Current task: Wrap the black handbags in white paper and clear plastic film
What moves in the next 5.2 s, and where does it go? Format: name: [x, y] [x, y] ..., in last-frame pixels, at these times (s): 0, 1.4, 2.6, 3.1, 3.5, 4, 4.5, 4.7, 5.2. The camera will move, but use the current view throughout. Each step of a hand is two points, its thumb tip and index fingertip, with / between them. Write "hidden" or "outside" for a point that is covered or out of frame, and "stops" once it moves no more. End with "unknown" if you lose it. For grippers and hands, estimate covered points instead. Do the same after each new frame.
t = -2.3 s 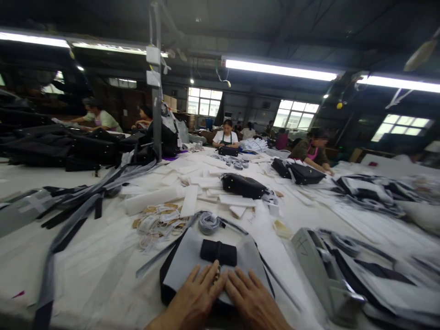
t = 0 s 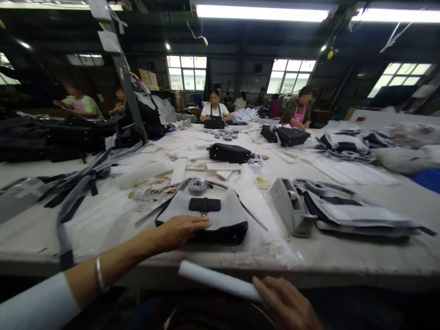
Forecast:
long white foam strip: [221, 281] hidden hidden hidden [163, 240] stops
flat white foam pad: hidden [214, 164] [212, 165] [214, 149] [177, 220] [182, 207] [194, 213] stops
left hand: [192, 231]/[212, 225] [191, 237]/[203, 227] unknown
right hand: [260, 301]/[244, 284] [217, 232]/[202, 219] [218, 173]/[217, 169] [215, 155]/[216, 155] [200, 237]/[188, 226] [208, 213]/[197, 208] [211, 225]/[196, 217] [208, 225]/[194, 220] [205, 230]/[197, 218]

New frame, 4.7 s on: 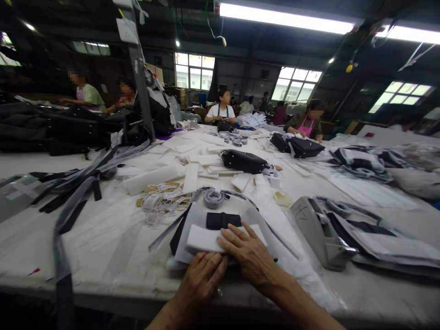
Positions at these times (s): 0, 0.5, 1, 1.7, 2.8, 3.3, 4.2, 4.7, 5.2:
left hand: [219, 274]/[229, 259] [216, 259]/[231, 242] [233, 263]/[236, 253] [232, 260]/[240, 247] [236, 266]/[241, 250] [234, 258]/[242, 251] [234, 259]/[243, 248] [236, 255]/[242, 246] [231, 247]/[240, 236]
right hand: [234, 250]/[217, 242] [231, 257]/[220, 240] [241, 268]/[232, 245] [237, 216]/[240, 220] [251, 276]/[244, 256] [251, 262]/[242, 254] [252, 266]/[242, 253] [255, 263]/[242, 250] [249, 246]/[240, 238]

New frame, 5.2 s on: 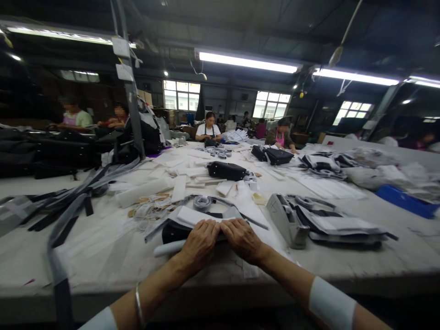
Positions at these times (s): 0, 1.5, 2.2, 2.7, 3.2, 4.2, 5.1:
black handbag with white paper cover: [205, 225] [187, 210] [186, 208] [187, 208] [206, 224] stops
flat white foam pad: [205, 219] [176, 205] [175, 203] [177, 202] [207, 223] stops
clear plastic film strip: hidden [258, 225] [249, 238] [235, 237] [235, 225] [236, 208] [233, 213]
left hand: [213, 237]/[220, 227] [193, 215]/[195, 205] [192, 213]/[192, 202] [194, 212]/[194, 201] [214, 238]/[220, 230] stops
right hand: [226, 233]/[219, 227] [253, 201]/[255, 196] [237, 219]/[240, 214] [220, 243]/[221, 223] [237, 247]/[227, 239] [227, 205]/[230, 205] [237, 221]/[225, 210]

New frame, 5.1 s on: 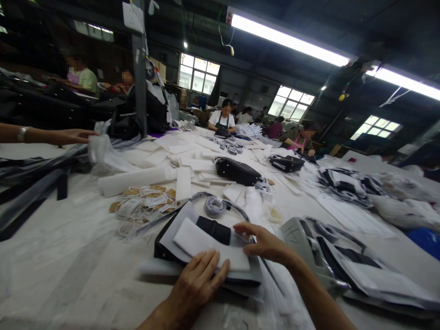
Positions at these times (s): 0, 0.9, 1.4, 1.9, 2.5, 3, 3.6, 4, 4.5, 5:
clear plastic film strip: [244, 237] [243, 224] [247, 252] [240, 254] [238, 264] [239, 324] outside [240, 295] [238, 267] [237, 267]
left hand: [218, 276]/[229, 263] [218, 277]/[228, 264] [218, 276]/[228, 263] [221, 280]/[229, 268] [220, 285]/[231, 272] [221, 291]/[238, 278] [226, 291]/[242, 280] [227, 296]/[239, 282] [236, 287]/[234, 273] [234, 278]/[234, 266]
right hand: [249, 251]/[233, 229] [240, 225]/[238, 222] [247, 253]/[249, 256] [249, 273]/[234, 273] [237, 310]/[229, 272] outside outside [258, 322]/[240, 321] [239, 265]/[242, 279] [235, 264]/[236, 270]

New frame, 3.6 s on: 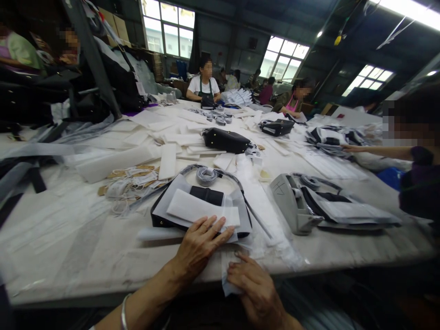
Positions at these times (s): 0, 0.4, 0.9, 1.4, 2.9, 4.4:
clear plastic film strip: [231, 270] [231, 240] [231, 222] [229, 223] [229, 214] [231, 223]
left hand: [220, 239]/[234, 230] [222, 242]/[232, 231] [228, 235]/[226, 225] [225, 229]/[225, 220] [222, 234]/[230, 227] [225, 237]/[230, 228]
right hand: [244, 283]/[228, 282] [246, 255]/[231, 257] [231, 219]/[234, 228] [228, 219]/[229, 223] [303, 202]/[307, 209] [231, 223]/[230, 222]

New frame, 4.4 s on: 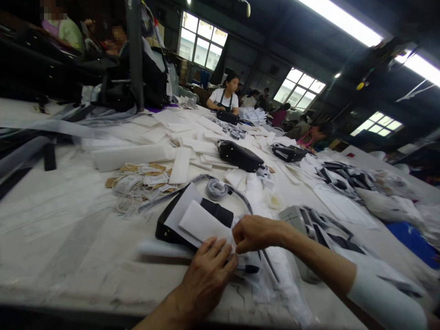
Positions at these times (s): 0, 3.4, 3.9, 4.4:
black handbag with white paper cover: [206, 227] [217, 233] [221, 235] [221, 235]
flat white foam pad: [210, 229] [235, 248] [223, 248] [222, 245]
clear plastic film strip: [237, 249] [256, 231] [252, 240] [252, 240]
right hand: [241, 251]/[240, 249] [222, 272]/[226, 235] [207, 263]/[201, 239] [208, 258]/[199, 240]

